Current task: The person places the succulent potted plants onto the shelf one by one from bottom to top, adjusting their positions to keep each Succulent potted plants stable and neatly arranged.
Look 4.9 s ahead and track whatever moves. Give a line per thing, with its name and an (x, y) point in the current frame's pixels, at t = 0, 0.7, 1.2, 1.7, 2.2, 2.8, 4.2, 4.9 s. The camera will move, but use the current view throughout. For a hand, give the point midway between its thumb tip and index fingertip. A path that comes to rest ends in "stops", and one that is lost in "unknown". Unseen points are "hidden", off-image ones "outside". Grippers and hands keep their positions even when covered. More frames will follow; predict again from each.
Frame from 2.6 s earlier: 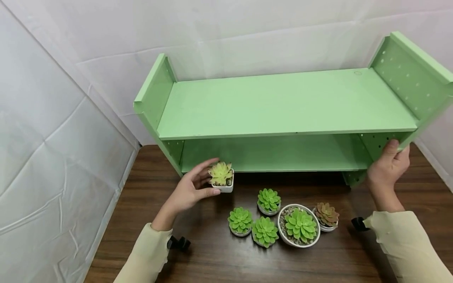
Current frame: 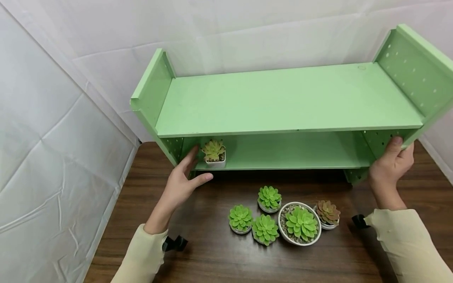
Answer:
green succulent in small round white pot: (241, 219) (241, 219) (241, 219) (241, 219) (241, 219) (241, 220) (239, 215) (234, 204)
left hand: (207, 159) (199, 176) (215, 194) (230, 205) (235, 209) (240, 213) (240, 213) (236, 203)

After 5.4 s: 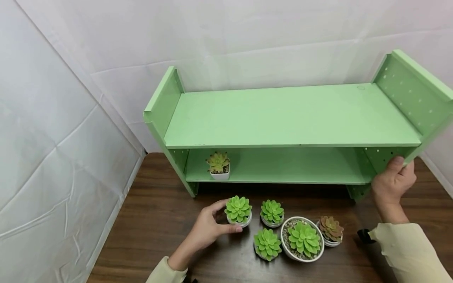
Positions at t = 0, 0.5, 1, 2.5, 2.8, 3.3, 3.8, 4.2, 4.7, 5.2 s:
green succulent in small round white pot: (239, 211) (241, 206) (242, 204) (246, 195) (247, 195) (250, 190) (248, 185) (249, 183) (252, 180) (255, 178)
left hand: (241, 210) (243, 206) (243, 204) (247, 195) (249, 194) (251, 191) (249, 186) (250, 184) (252, 181) (255, 179)

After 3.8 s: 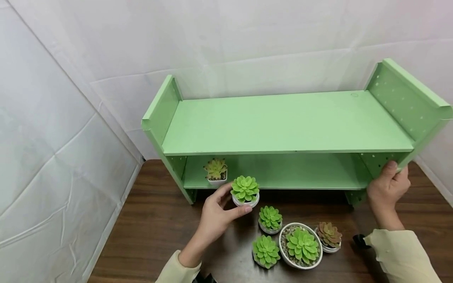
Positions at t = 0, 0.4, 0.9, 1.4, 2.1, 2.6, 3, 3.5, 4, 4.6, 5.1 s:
green succulent in small round white pot: (245, 191) (247, 189) (249, 186) (252, 184) (256, 181) (258, 179) (260, 177) (262, 176) (263, 174) (265, 173) (267, 172)
left hand: (246, 192) (247, 190) (249, 187) (252, 185) (255, 181) (258, 180) (259, 177) (260, 175) (260, 173) stops

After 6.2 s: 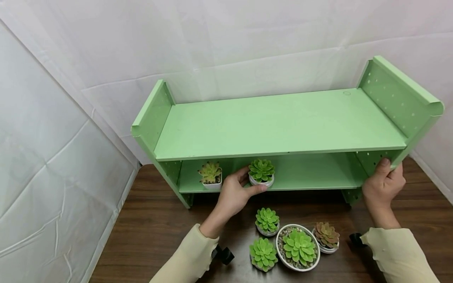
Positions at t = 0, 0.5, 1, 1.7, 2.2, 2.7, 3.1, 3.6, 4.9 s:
left hand: (259, 173) (259, 172) (258, 171) (257, 173) (254, 177) (251, 182) (248, 186) (248, 196) (260, 213)

